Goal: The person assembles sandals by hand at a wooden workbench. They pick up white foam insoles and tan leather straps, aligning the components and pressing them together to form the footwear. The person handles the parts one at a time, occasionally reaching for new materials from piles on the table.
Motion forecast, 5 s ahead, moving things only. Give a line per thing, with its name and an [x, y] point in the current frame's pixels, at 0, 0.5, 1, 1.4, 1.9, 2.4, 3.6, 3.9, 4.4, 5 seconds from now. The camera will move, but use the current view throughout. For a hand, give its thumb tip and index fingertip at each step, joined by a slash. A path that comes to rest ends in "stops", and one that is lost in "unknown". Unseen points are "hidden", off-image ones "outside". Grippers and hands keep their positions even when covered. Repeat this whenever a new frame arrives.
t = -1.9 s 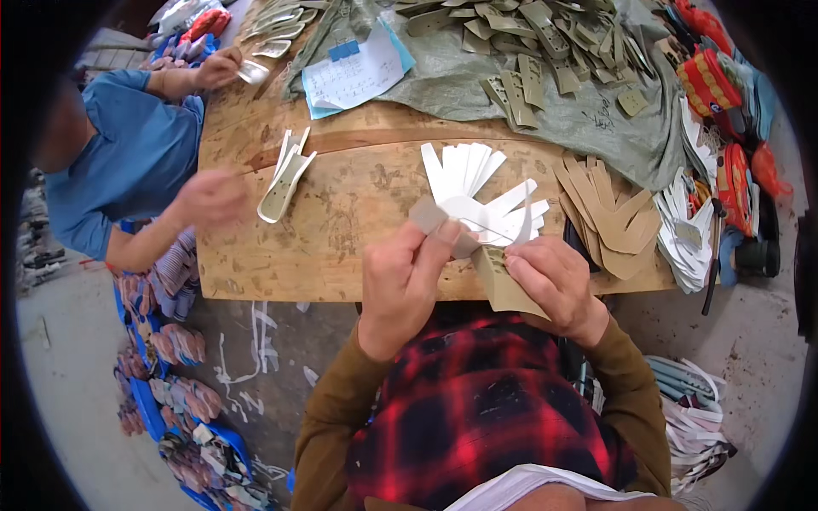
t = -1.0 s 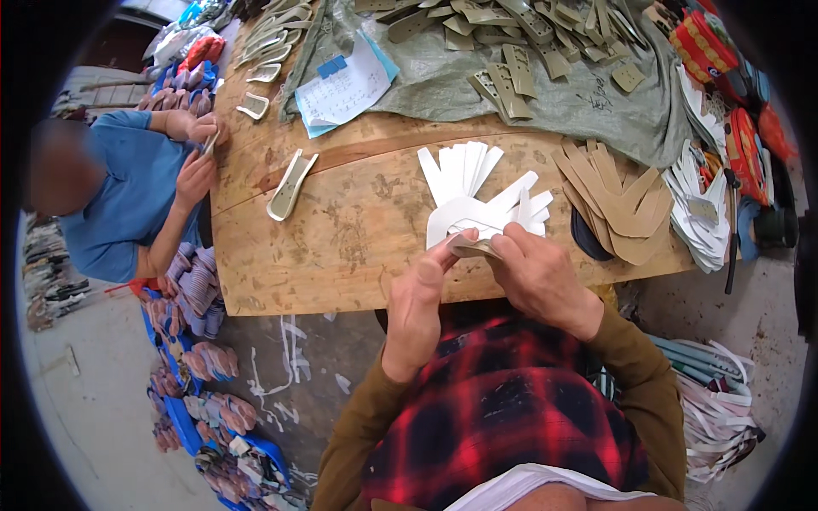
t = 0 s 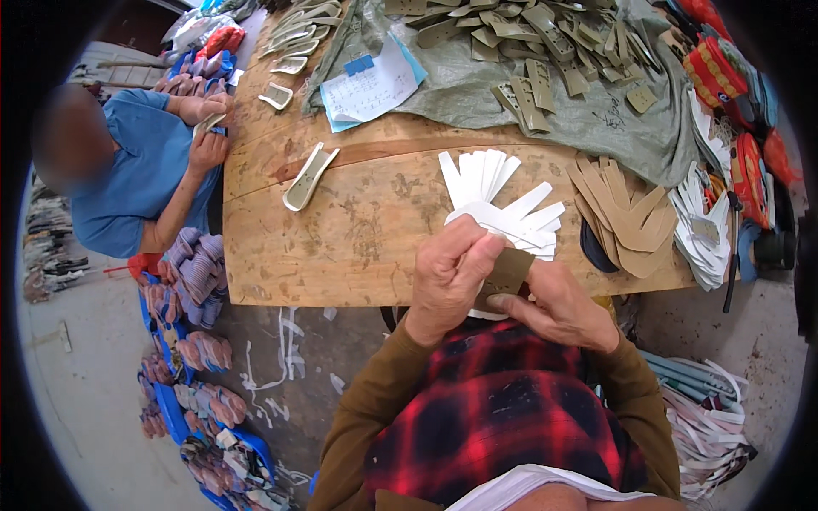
white U-shaped foam strip: [486, 284] [485, 256] [497, 225] [502, 236] [498, 226] [509, 280] [358, 147] stops
olive perforated leather piece: [507, 273] [495, 259] [481, 272] [502, 255] [490, 232] [511, 265] [346, 150] stops
white U-shaped foam strip: hidden hidden hidden hidden hidden hidden [466, 221] [462, 228] [446, 230] [465, 224]
left hand: [499, 244]/[500, 248] [492, 265]/[501, 222] [480, 270]/[474, 257] [483, 247]/[483, 238] [477, 244]/[476, 223] [511, 255]/[509, 249] [452, 235]/[439, 203] [466, 234]/[464, 229] [417, 219]/[439, 211] [436, 212]/[460, 194]
right hand: [503, 302]/[487, 263] [501, 280]/[506, 223] [511, 235]/[495, 226] [526, 240]/[509, 228] [568, 215]/[544, 204] [520, 208]/[520, 231] [498, 222]/[501, 203] [518, 175]/[519, 171] [537, 72]/[546, 53] [624, 125]/[626, 113]

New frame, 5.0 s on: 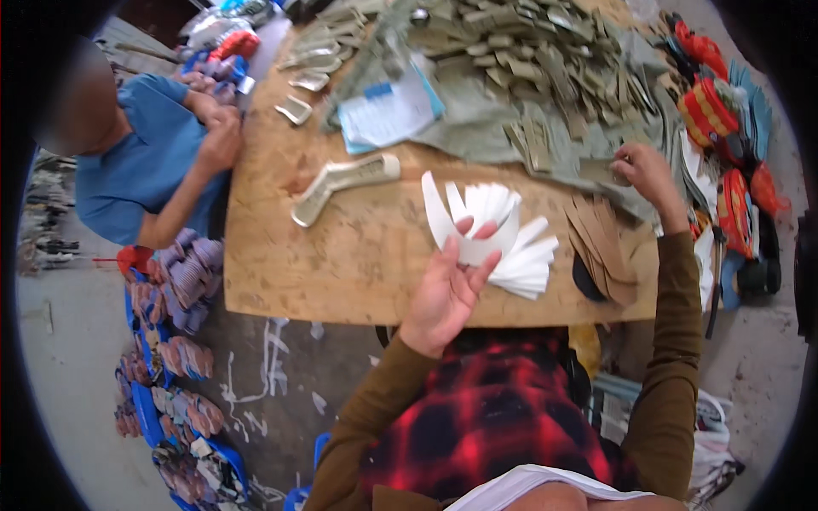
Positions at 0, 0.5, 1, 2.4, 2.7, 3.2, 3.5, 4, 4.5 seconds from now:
white U-shaped foam strip: [472, 250] [502, 266] [491, 267] [493, 266] [511, 270] [480, 275] [480, 276] [495, 279] [481, 278]
olive perforated leather piece: [601, 170] [596, 241] [550, 249] [523, 299] [515, 297] [495, 288] [492, 288] [488, 293] [502, 280]
left hand: [447, 237]/[469, 222] [475, 248]/[500, 235] [478, 253]/[502, 240] [476, 264]/[477, 259] [490, 284]/[495, 272] [460, 265]/[474, 261] [464, 267]/[479, 262] [460, 277]/[478, 272] [471, 274]/[493, 263]
right hand: [620, 167]/[623, 155] [575, 248]/[573, 225] [536, 270]/[544, 237] [526, 304]/[528, 285] [525, 303]/[525, 286] [507, 295]/[510, 286] [505, 296]/[508, 287] [498, 301]/[501, 291] [501, 302]/[498, 270]

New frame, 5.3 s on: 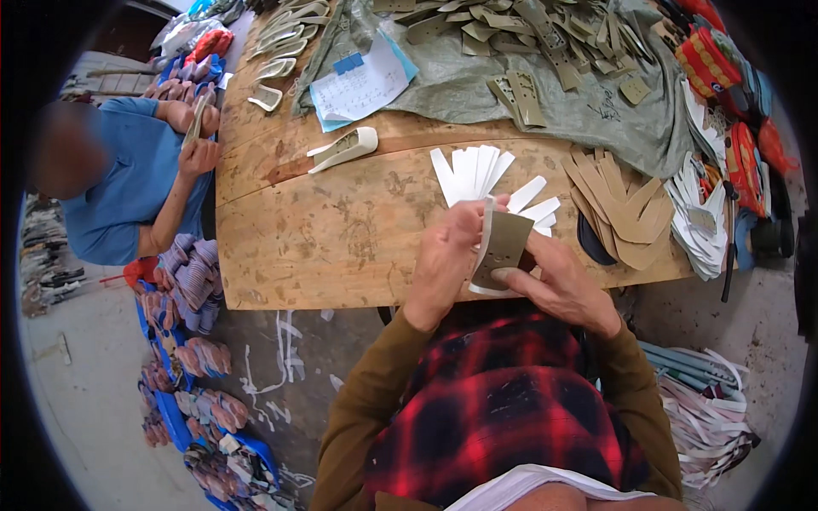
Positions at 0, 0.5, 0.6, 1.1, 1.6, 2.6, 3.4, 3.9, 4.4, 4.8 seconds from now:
white U-shaped foam strip: [483, 250] [493, 218] [497, 205] [478, 230] [486, 234] [324, 214] [286, 217] stops
olive perforated leather piece: [504, 249] [470, 243] [470, 253] [479, 261] [491, 248] [322, 196] [288, 211] stops
white U-shaped foam strip: hidden hidden hidden hidden [474, 216] [472, 219] [465, 235] [468, 236] [495, 248] [489, 253]
olive perforated leather piece: hidden hidden hidden hidden hidden hidden [530, 105] [565, 110] [606, 191] [545, 234]
left hand: [481, 216]/[501, 219] [485, 252]/[480, 225] [474, 255]/[466, 238] [472, 258]/[464, 257] [475, 253]/[471, 245] [317, 203]/[296, 188] [448, 224]/[472, 224] [444, 225]/[474, 216] [468, 230]/[501, 222] [470, 234]/[505, 226]
right hand: [507, 279]/[495, 235] [514, 253]/[520, 206] [528, 238]/[525, 208] [506, 240]/[491, 229] [528, 236]/[507, 233] [493, 226]/[495, 213] [540, 84]/[517, 70] [588, 107]/[589, 95] [633, 171]/[579, 168] [532, 250]/[524, 221]

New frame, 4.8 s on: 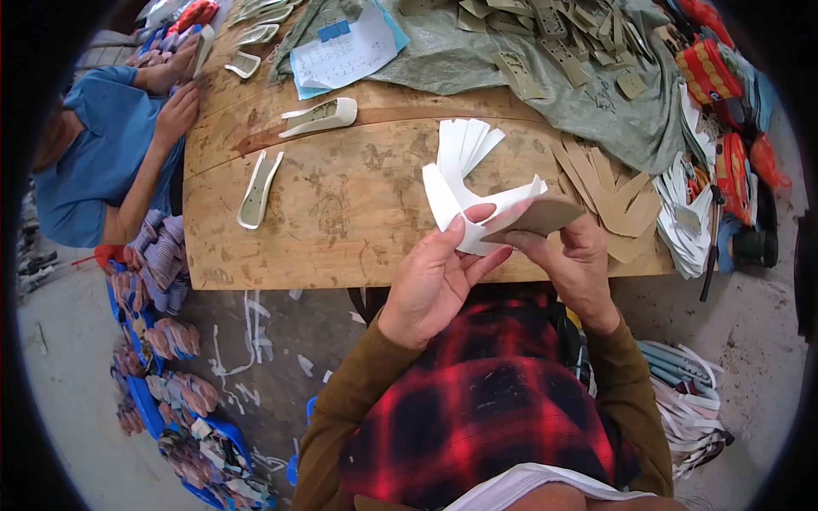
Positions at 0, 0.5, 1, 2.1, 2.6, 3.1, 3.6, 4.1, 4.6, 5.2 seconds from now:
white U-shaped foam strip: [470, 235] [462, 229] [462, 228] [489, 240] [467, 247] [456, 265] [470, 198] [476, 211] [484, 218] [466, 270]
olive perforated leather piece: [534, 218] [522, 221] [519, 225] [486, 271] [491, 249] [479, 259] [461, 258] [469, 251] [483, 238] [467, 253]
left hand: [453, 214]/[490, 207] [459, 220]/[495, 214] [460, 219]/[498, 215] [462, 259]/[470, 236] [459, 255]/[472, 231] [468, 203]/[480, 220] [455, 245]/[467, 215] [452, 246]/[454, 233] [461, 237]/[465, 222] [473, 257]/[482, 251]
right hand: [520, 235]/[514, 204] [507, 243]/[504, 205] [505, 244]/[506, 208] [497, 270]/[497, 252] [493, 270]/[490, 242] [477, 279]/[471, 254] [510, 235]/[500, 202] [487, 217]/[475, 211] [515, 213]/[486, 214] [486, 233]/[478, 241]

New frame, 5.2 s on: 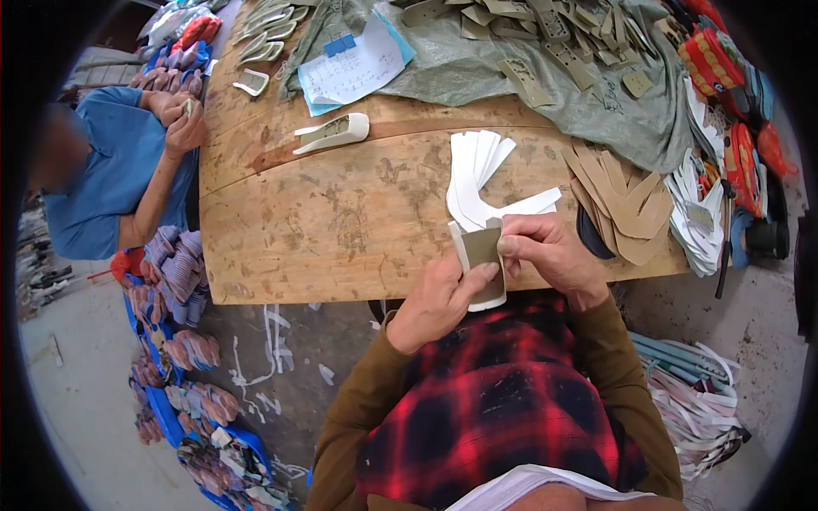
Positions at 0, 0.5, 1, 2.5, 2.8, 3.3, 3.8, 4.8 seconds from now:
white U-shaped foam strip: [483, 280] [482, 299] [315, 212] [248, 209] [248, 209] [248, 209] [248, 209] hidden
olive perforated leather piece: [483, 263] [484, 286] [317, 200] [251, 203] [251, 203] [251, 203] [251, 203] hidden
white U-shaped foam strip: hidden [481, 216] [476, 215] [445, 176] [454, 195] [476, 224] [476, 222] [504, 232]
olive perforated leather piece: hidden hidden hidden [481, 225] [531, 221] [535, 212] [531, 214] [512, 258]
left hand: [489, 267]/[498, 261] [500, 287]/[512, 287] [320, 213]/[295, 193] [419, 173]/[450, 156] [420, 185]/[450, 165] [466, 212]/[497, 197] [469, 214]/[502, 196] [481, 258]/[488, 234]
right hand: [501, 244]/[494, 252] [506, 237]/[503, 251] [493, 212]/[499, 194] [514, 244]/[509, 203] [537, 247]/[535, 227] [526, 230]/[517, 198] [523, 232]/[512, 198] [524, 260]/[523, 243]

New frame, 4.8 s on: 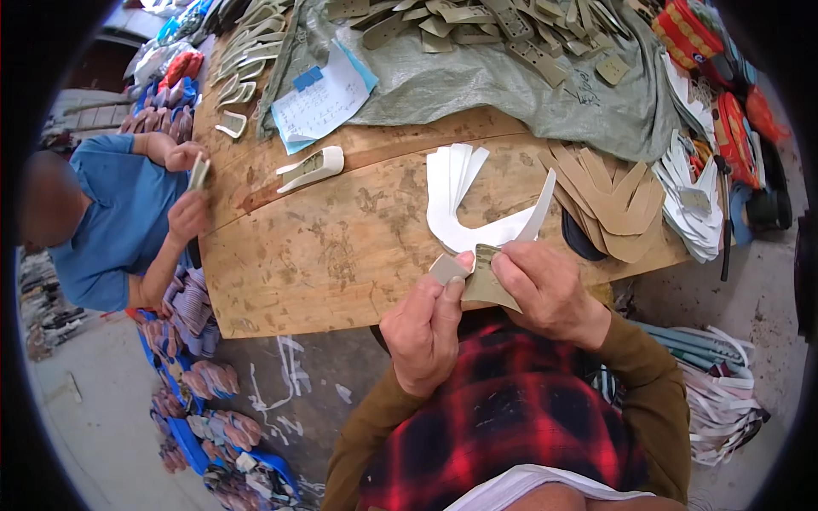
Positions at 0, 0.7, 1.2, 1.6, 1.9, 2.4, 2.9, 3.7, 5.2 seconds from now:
white U-shaped foam strip: [476, 255] [462, 257] [461, 251] [445, 285] [447, 271] [479, 234] [473, 235] [474, 236] [482, 294]
olive perforated leather piece: [488, 278] [469, 273] [463, 266] [470, 276] [471, 265] [456, 282] [479, 269] [484, 237] [482, 279]
left hand: [456, 283]/[460, 259] [430, 272]/[436, 260] [441, 277]/[444, 254] [447, 252]/[452, 256] [449, 240]/[457, 233] [452, 277]/[443, 267] [461, 266]/[460, 253] [461, 246]/[463, 230] [486, 282]/[489, 273]
right hand: [504, 278]/[499, 262] [485, 275]/[487, 264] [479, 273]/[485, 266] [478, 301]/[469, 269] [478, 287]/[478, 263] [487, 247]/[472, 237] [490, 237]/[477, 226] [557, 228]/[515, 224] [490, 241]/[494, 255]

